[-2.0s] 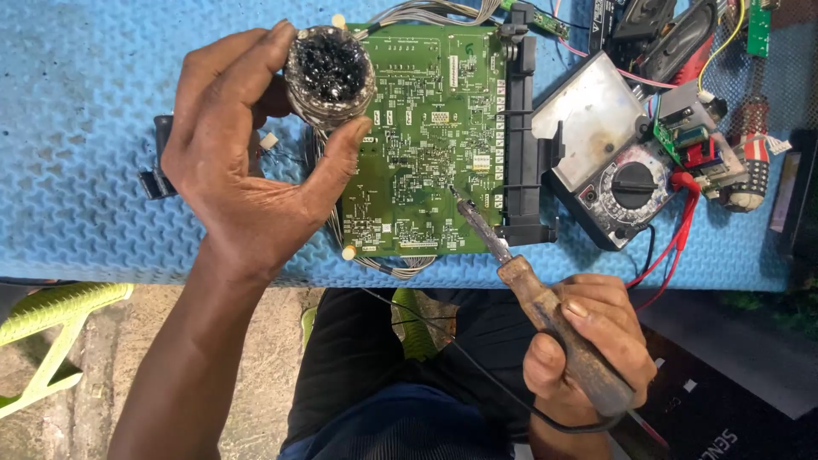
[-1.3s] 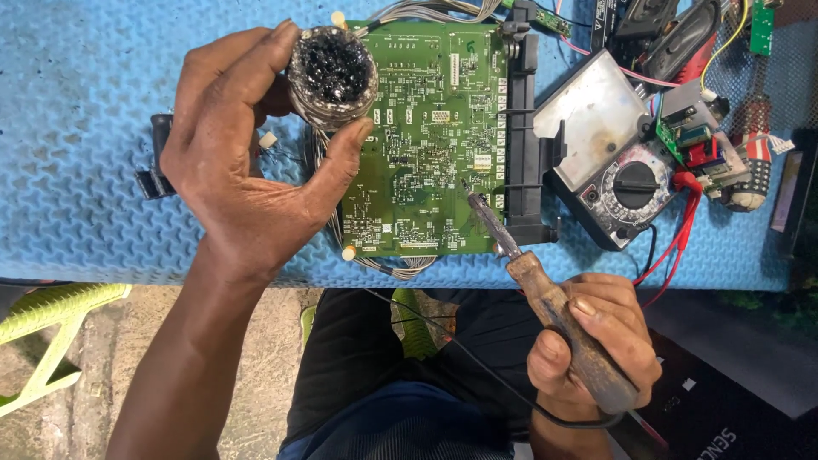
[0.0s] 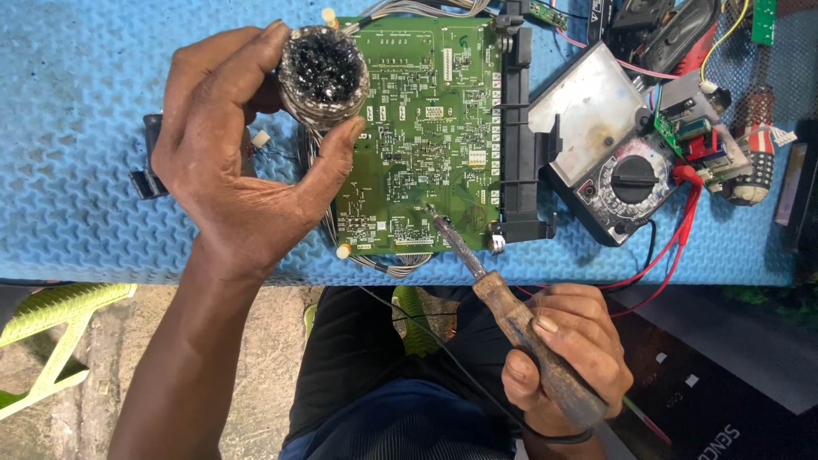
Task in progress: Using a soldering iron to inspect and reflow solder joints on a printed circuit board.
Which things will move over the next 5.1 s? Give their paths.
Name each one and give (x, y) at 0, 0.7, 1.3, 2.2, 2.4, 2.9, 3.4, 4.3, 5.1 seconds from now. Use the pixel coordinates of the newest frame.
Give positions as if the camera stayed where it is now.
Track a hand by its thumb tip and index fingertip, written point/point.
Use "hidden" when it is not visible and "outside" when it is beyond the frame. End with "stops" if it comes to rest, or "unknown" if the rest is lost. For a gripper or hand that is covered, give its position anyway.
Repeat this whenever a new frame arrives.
soldering iron with wooden handle: (519, 322) (542, 314) (553, 300) (551, 294) (553, 294) (560, 279) (563, 282) (541, 270) (533, 269)
round container of black flux: (322, 72) (326, 74) (328, 77) (333, 78) (334, 79) (345, 95) (385, 130) (392, 139) (394, 138)
left hand: (351, 119)/(275, 56) (354, 124)/(276, 59) (354, 124)/(285, 60) (359, 120)/(289, 54) (361, 124)/(292, 56) (368, 129)/(306, 63) (400, 161)/(360, 94) (403, 169)/(369, 102) (406, 167)/(373, 101)
right hand: (513, 361)/(547, 332) (535, 350)/(572, 327) (546, 333)/(583, 315) (547, 330)/(587, 312) (547, 330)/(585, 309) (554, 311)/(592, 301) (547, 306)/(599, 296) (531, 297)/(573, 282) (521, 299)/(562, 283)

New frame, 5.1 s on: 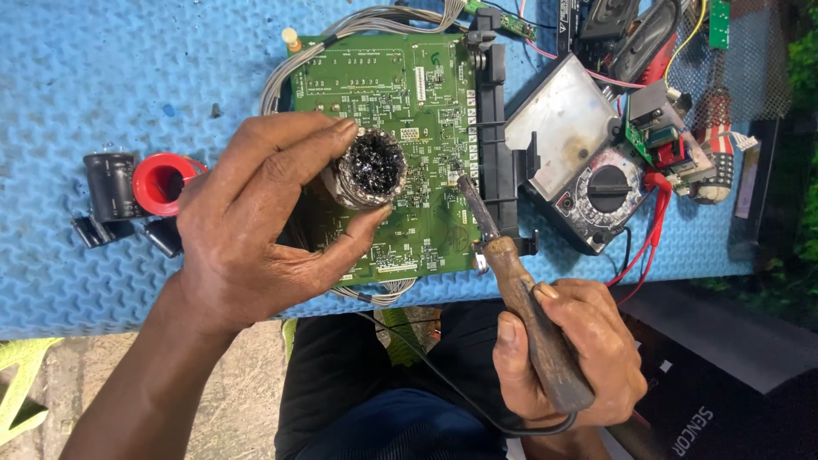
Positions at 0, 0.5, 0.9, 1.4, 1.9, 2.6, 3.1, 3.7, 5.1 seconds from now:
soldering iron with wooden handle: (520, 291) (523, 292) (514, 295) (500, 298) (485, 300) (478, 297) (478, 301) (489, 309) (495, 308)
left hand: (383, 195)/(344, 132) (381, 195)/(345, 133) (381, 195)/(345, 134) (380, 193)/(347, 133) (385, 200)/(347, 133) (384, 198)/(349, 135) (386, 199)/(348, 136) (392, 201)/(357, 139) (373, 196)/(367, 146)
right hand: (511, 324)/(549, 304) (514, 326)/(553, 305) (502, 327)/(541, 310) (484, 326)/(527, 313) (463, 328)/(510, 321) (450, 327)/(497, 318) (449, 328)/(498, 320) (463, 335)/(512, 326) (477, 332)/(521, 328)

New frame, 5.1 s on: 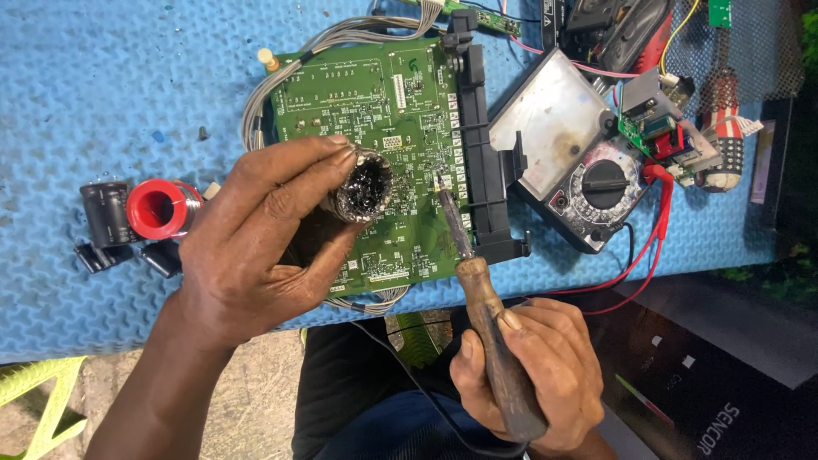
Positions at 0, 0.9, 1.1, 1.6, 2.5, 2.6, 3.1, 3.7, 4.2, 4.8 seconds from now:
soldering iron with wooden handle: (486, 313) (474, 304) (473, 305) (470, 306) (495, 311) (490, 307) (495, 300) (490, 306) (482, 305) (465, 306)
right hand: (469, 339)/(512, 334) (452, 329)/(495, 324) (450, 330)/(495, 326) (446, 332)/(491, 325) (477, 339)/(523, 329) (476, 335)/(517, 327) (479, 332)/(524, 315) (475, 340)/(517, 326) (464, 334)/(510, 326) (441, 333)/(486, 326)

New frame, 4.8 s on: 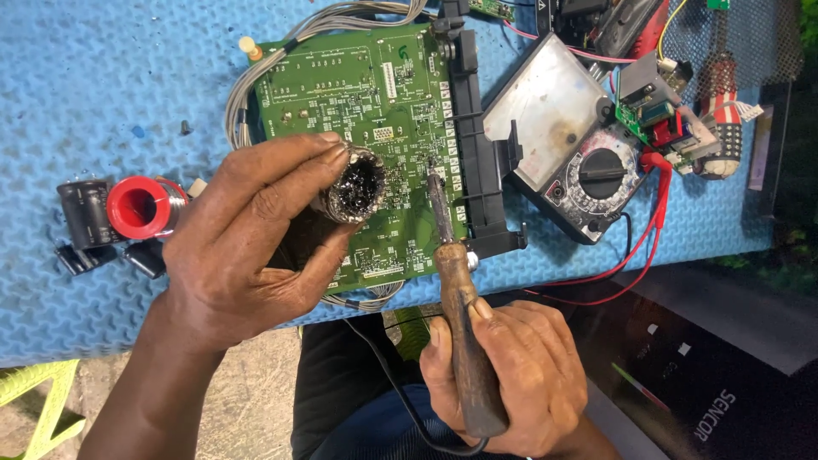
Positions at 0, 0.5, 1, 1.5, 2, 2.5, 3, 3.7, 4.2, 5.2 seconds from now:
soldering iron with wooden handle: (460, 302) (452, 302) (483, 314) (484, 297) (493, 292) (492, 293) (484, 302) (457, 301) (456, 300) (485, 296)
right hand: (436, 330)/(482, 322) (425, 326)/(470, 324) (461, 337)/(510, 335) (464, 326)/(509, 318) (477, 328)/(520, 307) (475, 325)/(517, 308) (463, 335)/(510, 327) (430, 328)/(474, 320) (429, 330)/(476, 319) (466, 331)/(509, 314)

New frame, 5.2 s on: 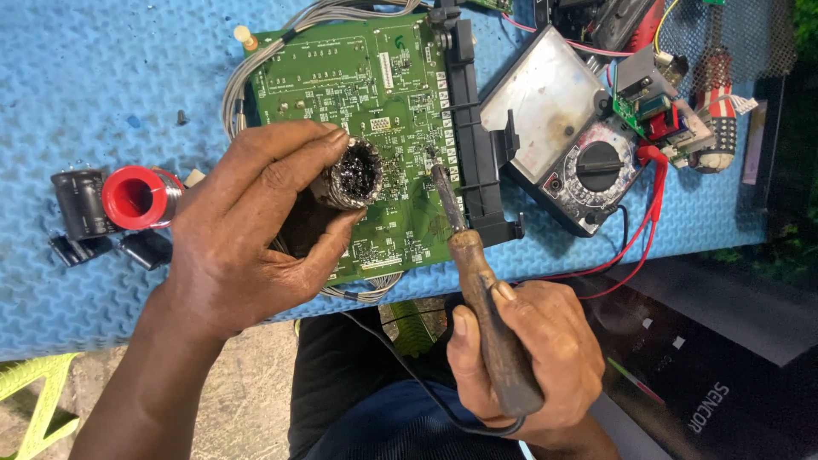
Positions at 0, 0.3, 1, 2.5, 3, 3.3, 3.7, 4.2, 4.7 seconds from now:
soldering iron with wooden handle: (482, 286) (492, 284) (478, 291) (478, 291) (483, 287) (492, 282) (503, 279) (493, 294) (473, 289)
right hand: (463, 322)/(506, 304) (478, 318)/(518, 297) (462, 325)/(502, 311) (457, 321)/(501, 311) (463, 320)/(508, 301) (477, 317)/(519, 299) (491, 315)/(535, 295) (477, 332)/(520, 314) (452, 321)/(496, 310)

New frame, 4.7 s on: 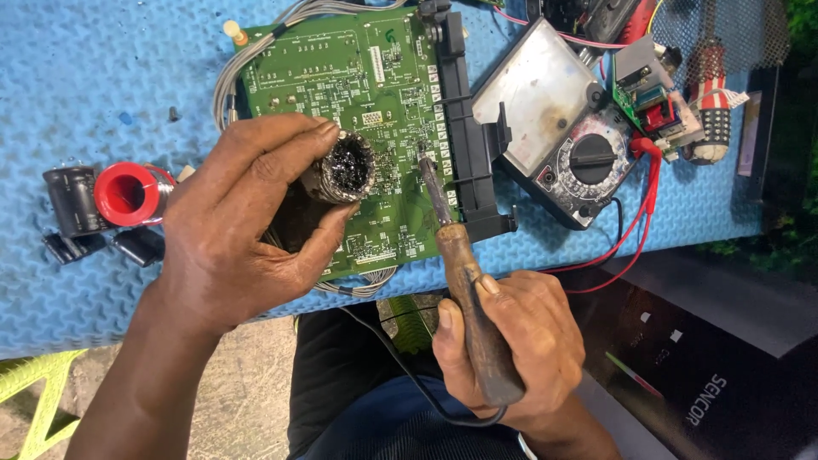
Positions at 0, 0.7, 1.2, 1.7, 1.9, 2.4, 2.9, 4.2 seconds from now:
right hand: (446, 314)/(489, 301) (434, 318)/(473, 296) (455, 321)/(498, 307) (458, 314)/(499, 298) (459, 314)/(499, 299) (463, 310)/(504, 294) (463, 313)/(505, 293) (435, 316)/(479, 301)

